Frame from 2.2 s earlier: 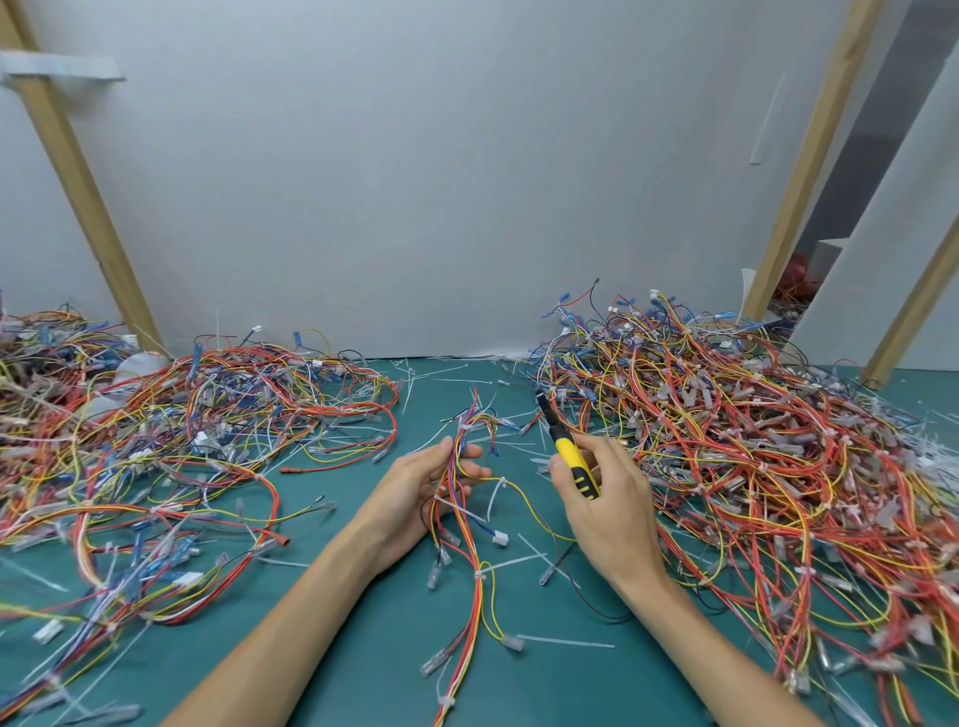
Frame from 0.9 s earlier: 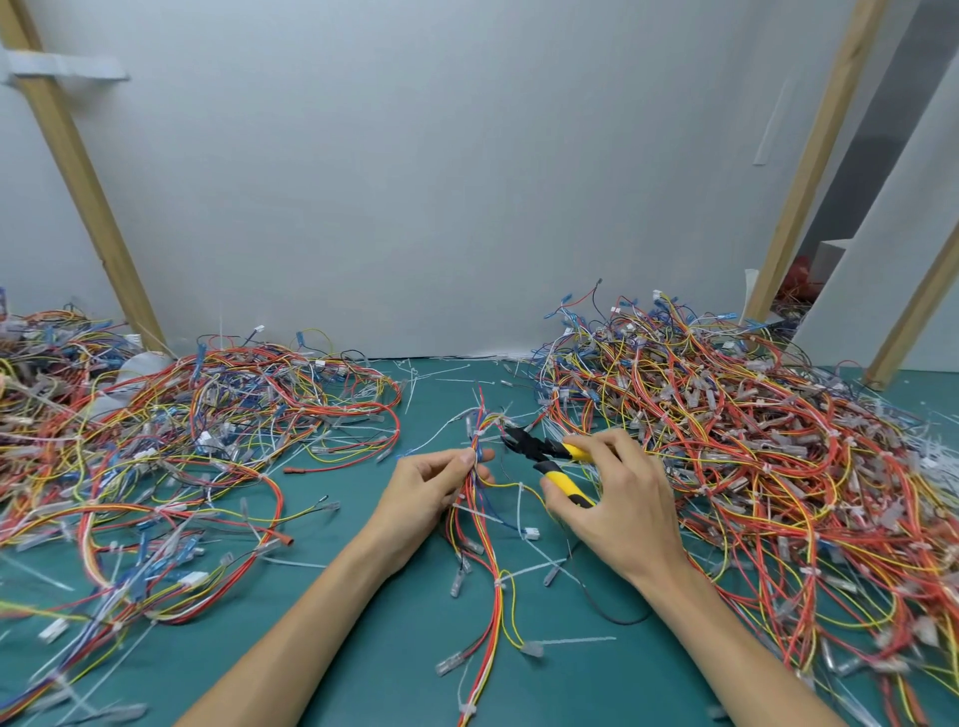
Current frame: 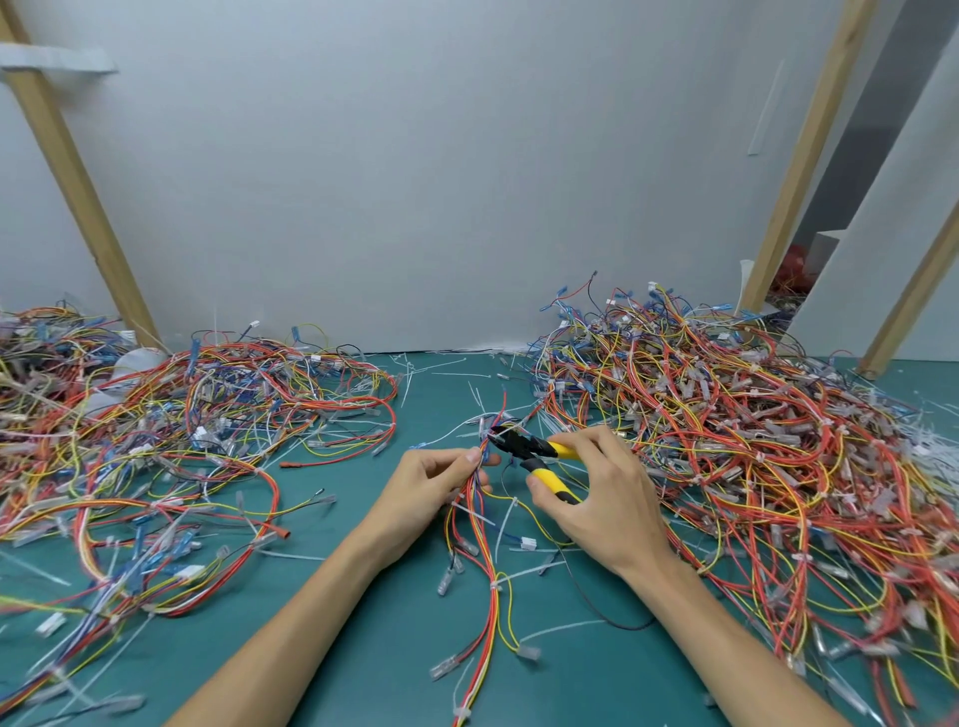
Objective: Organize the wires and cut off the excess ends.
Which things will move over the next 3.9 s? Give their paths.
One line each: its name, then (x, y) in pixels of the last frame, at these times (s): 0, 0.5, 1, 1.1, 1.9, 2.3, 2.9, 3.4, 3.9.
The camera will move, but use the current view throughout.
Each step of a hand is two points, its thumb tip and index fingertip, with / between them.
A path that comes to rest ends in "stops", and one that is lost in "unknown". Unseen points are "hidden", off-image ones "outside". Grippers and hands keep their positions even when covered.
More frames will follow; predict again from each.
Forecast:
red and yellow wire harness: (482, 540) (484, 542) (484, 540) (484, 540) (483, 540) (468, 546) stops
left hand: (480, 451)/(499, 467) (485, 457)/(501, 481) (486, 455)/(502, 481) (486, 456)/(502, 480) (484, 454)/(500, 480) (472, 452)/(493, 478) (480, 454)/(487, 486) stops
right hand: (533, 480)/(550, 445) (527, 479)/(546, 455) (526, 483)/(545, 456) (526, 483)/(545, 454) (526, 478)/(541, 455) (524, 478)/(544, 477) (519, 487)/(545, 476) (524, 489)/(542, 461) (527, 490)/(548, 475)

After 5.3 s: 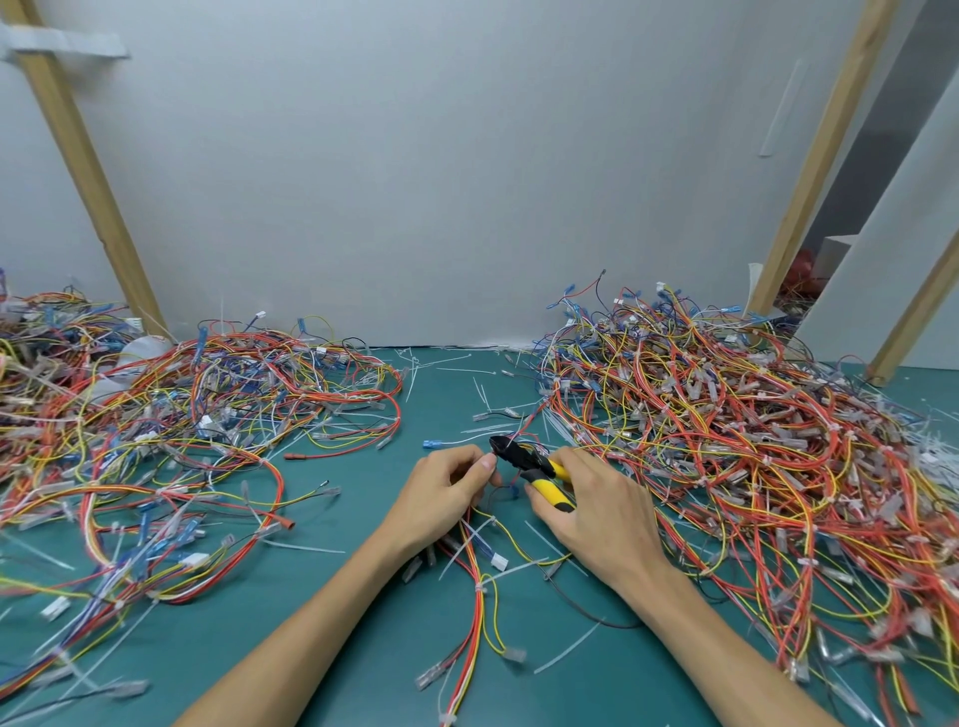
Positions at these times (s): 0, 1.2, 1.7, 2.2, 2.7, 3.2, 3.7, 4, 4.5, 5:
right hand: (525, 486)/(551, 480) (522, 485)/(538, 472) stops

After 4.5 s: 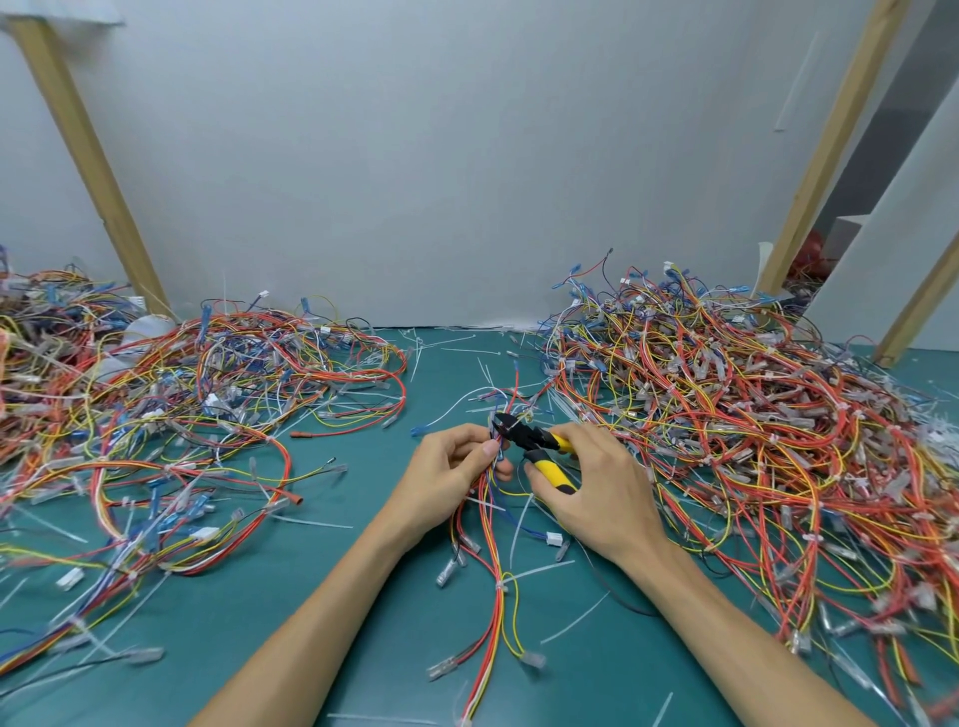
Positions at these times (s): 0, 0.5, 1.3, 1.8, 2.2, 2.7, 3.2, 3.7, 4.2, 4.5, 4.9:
yellow and black wire cutters: (539, 445) (540, 447) (542, 448) (542, 447) (543, 445) (542, 452) (545, 454) (546, 452) (599, 417) (609, 419) (555, 437)
left hand: (496, 444)/(507, 454) (494, 444)/(505, 452) (487, 441)/(503, 451) (481, 441)/(501, 454) (480, 438)/(500, 447) (483, 440)/(500, 448) (483, 441)/(501, 450) (485, 438)/(502, 446) (481, 445)/(508, 441) (493, 457)/(506, 434) (491, 447)/(500, 414)
right hand: (528, 468)/(544, 444) (529, 465)/(542, 450) (533, 470)/(548, 446) (538, 469)/(548, 444) (529, 461)/(546, 443) (538, 467)/(572, 469) (544, 466)/(575, 476) (547, 467)/(580, 482) (574, 419)/(586, 450) (573, 424)/(572, 433) (514, 492)/(528, 466)

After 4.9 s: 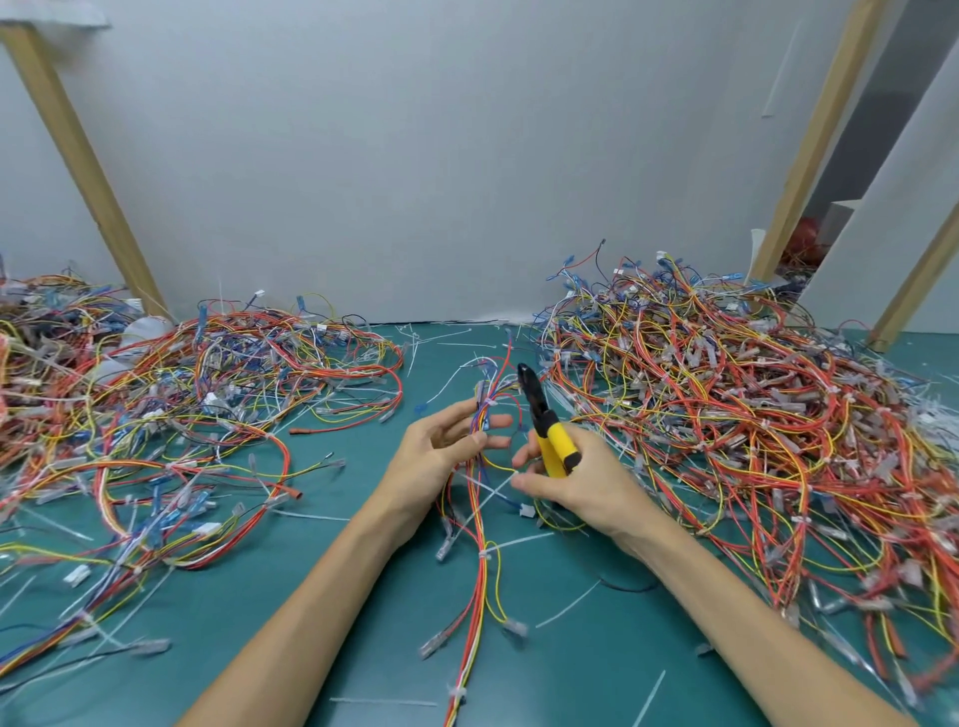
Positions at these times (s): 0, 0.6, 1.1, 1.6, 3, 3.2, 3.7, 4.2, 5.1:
yellow and black wire cutters: (548, 427) (593, 409) (604, 407) (599, 409) (615, 402) (597, 402) (565, 414) (559, 415) (550, 421)
red and yellow wire harness: (477, 513) (478, 479) (494, 460) (487, 464) (462, 395) (468, 455) (465, 425) (462, 449) (464, 462)
left hand: (485, 438)/(494, 406) (492, 394)/(508, 370) (490, 322)/(500, 350) (458, 433)/(447, 411) (481, 397)/(515, 374) (506, 461)/(514, 443) (489, 418)/(499, 404) (484, 438)/(484, 445) (469, 422)/(459, 464)
right hand: (509, 482)/(523, 456) (538, 439)/(554, 423) (558, 421)/(566, 413) (555, 435)/(561, 428) (582, 430)/(576, 415) (566, 438)/(562, 411) (529, 442)/(550, 441) (527, 447)/(551, 445) (519, 450)/(539, 445)

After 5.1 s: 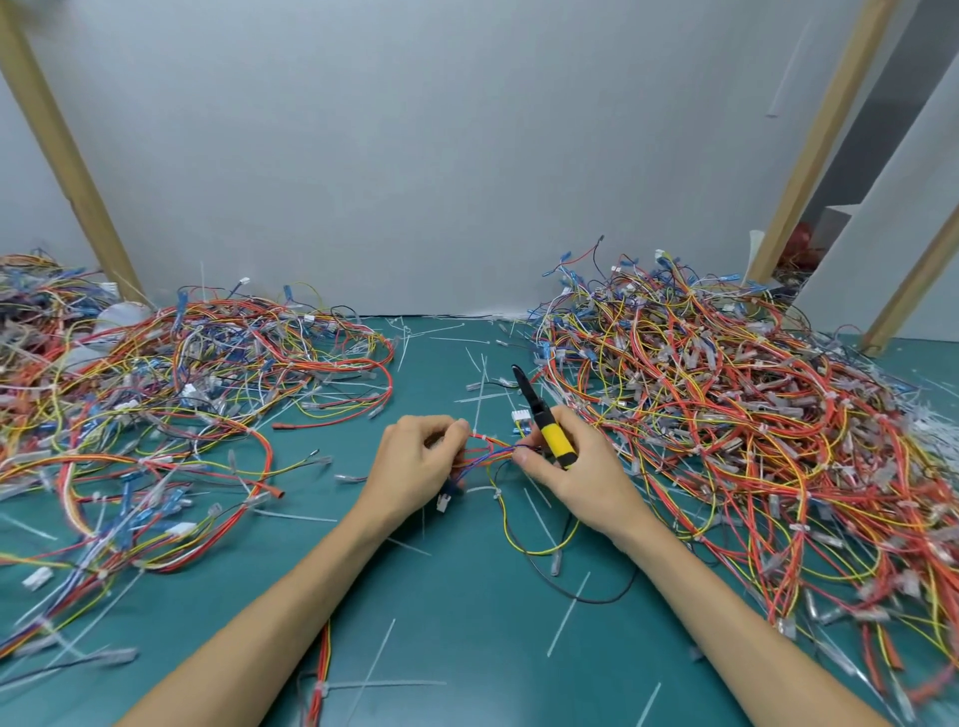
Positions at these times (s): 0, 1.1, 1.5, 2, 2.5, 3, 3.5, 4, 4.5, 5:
yellow and black wire cutters: (545, 421) (561, 407) (597, 406) (583, 417) (578, 409) (585, 410) (548, 429) (539, 439) stops
red and yellow wire harness: (456, 462) (458, 457) (455, 446) (461, 452) (462, 469) (460, 477) (444, 467) (462, 483) stops
left hand: (462, 420)/(450, 464) (499, 452)/(485, 466) (490, 434)/(462, 460) (465, 421)/(463, 451) (481, 425)/(490, 455) (490, 428)/(492, 442) (472, 419)/(476, 430) (494, 440)/(492, 449) (504, 451)/(491, 461) (504, 450)/(490, 463)
right hand: (513, 450)/(534, 446) (524, 430)/(552, 434) (566, 411)/(560, 415) (552, 424)/(549, 447) (550, 419)/(534, 425) (553, 406)/(553, 422) (552, 468)/(563, 420) (540, 474)/(551, 427) (532, 473)/(548, 438) (540, 469)/(557, 445)

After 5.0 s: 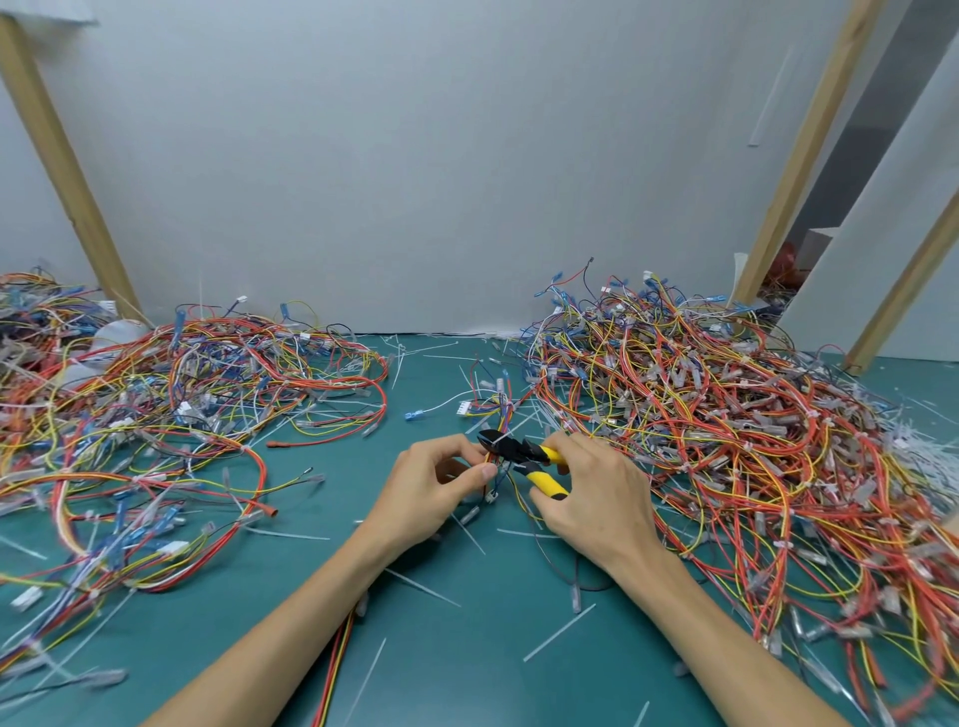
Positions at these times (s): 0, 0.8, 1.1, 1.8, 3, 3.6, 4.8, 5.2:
right hand: (531, 487)/(547, 463) (529, 483)/(543, 469) (529, 486)/(539, 459) (529, 485)/(542, 468) (533, 486)/(541, 449) (533, 477)/(563, 481) stops

